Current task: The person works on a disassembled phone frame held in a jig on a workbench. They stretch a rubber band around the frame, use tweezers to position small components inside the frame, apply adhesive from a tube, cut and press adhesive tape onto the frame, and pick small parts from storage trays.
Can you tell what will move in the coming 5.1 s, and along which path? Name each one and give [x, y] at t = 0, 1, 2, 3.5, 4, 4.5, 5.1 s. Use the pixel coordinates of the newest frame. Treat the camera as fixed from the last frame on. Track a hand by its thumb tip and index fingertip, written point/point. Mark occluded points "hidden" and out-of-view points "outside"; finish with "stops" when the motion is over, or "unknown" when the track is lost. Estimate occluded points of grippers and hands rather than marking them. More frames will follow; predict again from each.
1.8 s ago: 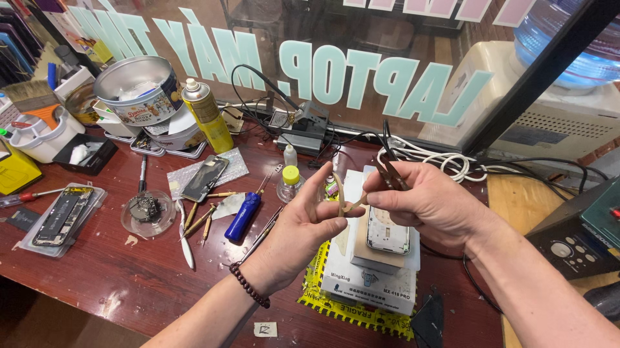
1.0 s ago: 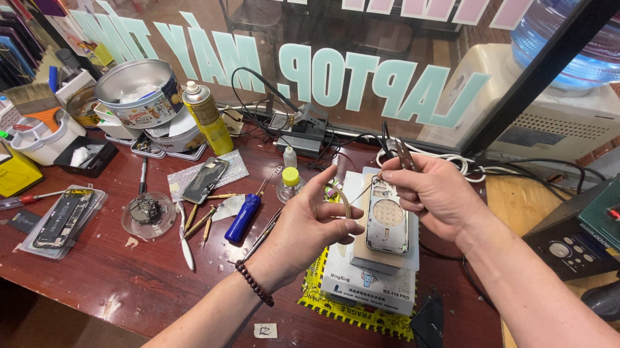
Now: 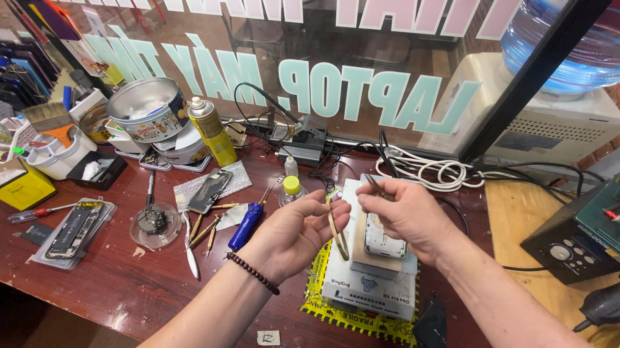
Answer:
thin brown tape roll: [337, 230] [350, 199] [355, 198] [446, 206] [346, 248] [292, 289] [294, 261]
small metal nippers: [377, 189] [389, 181] [394, 183] [470, 206] [382, 243] [308, 269] [319, 244]
left hand: [325, 208]/[323, 192] [317, 192]/[323, 182] [326, 198]/[333, 192] [301, 238]/[304, 239] [317, 230]/[320, 233] [313, 232]/[320, 240] [302, 201]/[305, 203]
right hand: [362, 199]/[357, 196] [376, 189]/[377, 193] [379, 191]/[378, 195] [451, 211]/[446, 220] [359, 240]/[362, 248] [299, 276]/[307, 276] [307, 250]/[316, 254]

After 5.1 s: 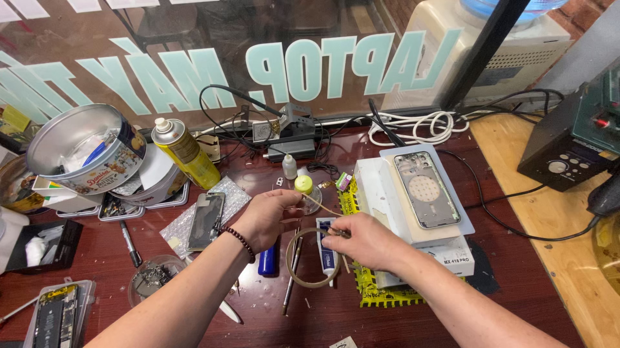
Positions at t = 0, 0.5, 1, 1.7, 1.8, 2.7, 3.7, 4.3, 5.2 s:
thin brown tape roll: [314, 258] [336, 210] [302, 239] [204, 228] [182, 223] [123, 262] stops
small metal nippers: [335, 232] [356, 191] [317, 199] [254, 180] [235, 180] [204, 198] [329, 135] [432, 150] [437, 153]
narrow tan tape strip: [322, 206] hidden hidden hidden hidden hidden [276, 148] [373, 139] [399, 184]
left hand: [299, 195]/[303, 196] [307, 196]/[311, 201] [285, 221]/[285, 220] [183, 205]/[193, 203] [162, 201]/[174, 199] [87, 191]/[100, 200] [206, 153]/[211, 162] [367, 149]/[378, 145] [391, 187]/[409, 173]
right hand: [327, 242]/[335, 243] [348, 201]/[356, 197] [300, 220]/[295, 207] [237, 192]/[236, 195] [217, 196]/[220, 197] [182, 209]/[193, 201] [300, 154]/[308, 141] [403, 168]/[408, 165] [423, 166]/[415, 177]

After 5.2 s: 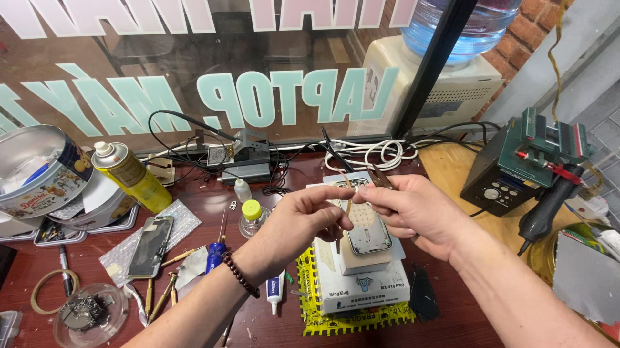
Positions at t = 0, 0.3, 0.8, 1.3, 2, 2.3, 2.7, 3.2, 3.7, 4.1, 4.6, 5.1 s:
small metal nippers: [381, 179] [372, 182] [372, 182] [360, 182] [330, 170] [327, 170] [326, 171] [325, 170] [325, 170] [325, 166] [324, 161] [348, 164]
narrow tan tape strip: [347, 208] [336, 247] [357, 226] [355, 222] [348, 199] [344, 201] [341, 202] [341, 201] [339, 200] [337, 198] [335, 194] [330, 191]
left hand: [338, 210]/[356, 197] [334, 229]/[353, 223] [338, 235]/[343, 231] [339, 230]/[338, 233] [341, 203]/[332, 204] [334, 205]/[325, 206] [335, 211]/[322, 205] [336, 210]/[325, 207] [332, 211]/[325, 206] stops
right hand: [368, 191]/[362, 201] [356, 200]/[346, 183] [355, 204]/[349, 191] [354, 203]/[353, 198] [334, 184]/[328, 176] [331, 184]/[325, 176] [329, 184]/[324, 176] [328, 187]/[325, 177] [327, 187]/[324, 178] [326, 188]/[324, 183] [321, 182]/[323, 179] [344, 174]/[339, 163]

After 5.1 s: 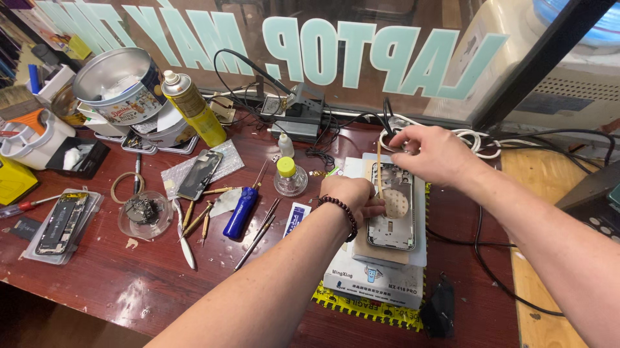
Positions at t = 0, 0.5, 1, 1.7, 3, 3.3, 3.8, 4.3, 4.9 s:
small metal nippers: [407, 147] [393, 167] [395, 187] [391, 190] [390, 187] [389, 188] [387, 187] stops
left hand: [372, 192]/[372, 187] [370, 192]/[368, 186] [369, 189]/[367, 188] [365, 190]/[363, 189] [361, 189]/[361, 187] [361, 188]/[362, 185] stops
right hand: [399, 157]/[398, 144] [387, 176]/[387, 165] [393, 194]/[384, 178] [390, 198]/[381, 183] [389, 197]/[379, 185] [389, 198]/[379, 185] [388, 198]/[377, 185] [386, 197]/[379, 185] [380, 197]/[373, 187]

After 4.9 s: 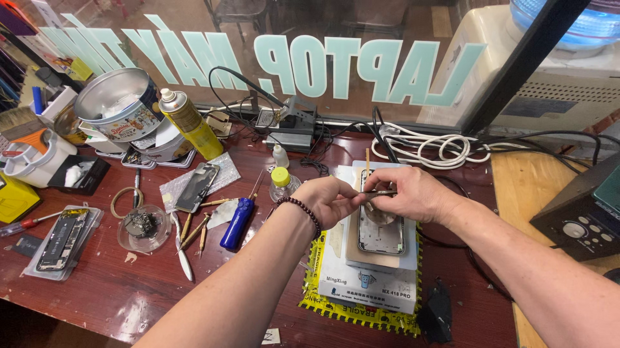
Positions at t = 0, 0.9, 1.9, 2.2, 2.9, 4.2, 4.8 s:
small metal nippers: [379, 193] [378, 191] [393, 167] [347, 167] [314, 204] [393, 182] [408, 186]
narrow tan tape strip: [368, 174] [367, 175] [326, 169] [316, 170] [261, 153] [353, 201] [361, 212]
left hand: [354, 193]/[354, 191] [355, 190]/[356, 189] [312, 169]/[308, 148] [303, 171]/[302, 150] [254, 156]/[253, 135] [336, 190]/[333, 175] [318, 189]/[321, 182]
right hand: [375, 204]/[368, 194] [374, 198]/[367, 192] [379, 170]/[380, 165] [324, 186]/[319, 158] [300, 227]/[311, 221] [367, 195]/[369, 193] [380, 198]/[380, 195]

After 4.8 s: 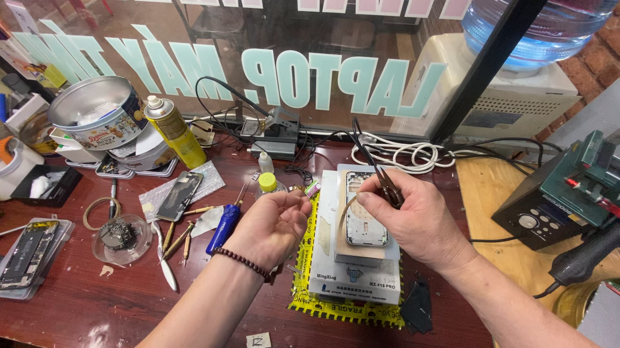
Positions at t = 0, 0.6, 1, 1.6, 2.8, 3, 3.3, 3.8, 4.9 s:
small metal nippers: [387, 187] [383, 198] [369, 208] [367, 215] [365, 214] [365, 213] [364, 212] [356, 213] [358, 209]
narrow tan tape strip: [345, 213] [357, 228] [357, 240] stops
left hand: [302, 195]/[304, 189] [354, 243]/[356, 248] [355, 257]/[355, 260] [358, 259]/[356, 249] [359, 252]/[358, 246] [358, 251]/[357, 246] [358, 251]/[358, 245] [357, 250]/[361, 248] [359, 253]/[357, 236]
right hand: [363, 199]/[362, 196] [366, 215]/[365, 216] [359, 230]/[360, 230] [360, 231]/[360, 225] [359, 230]/[360, 228] [358, 230]/[359, 228] [358, 230]/[360, 226] [358, 228]/[355, 226] [359, 232]/[367, 226]

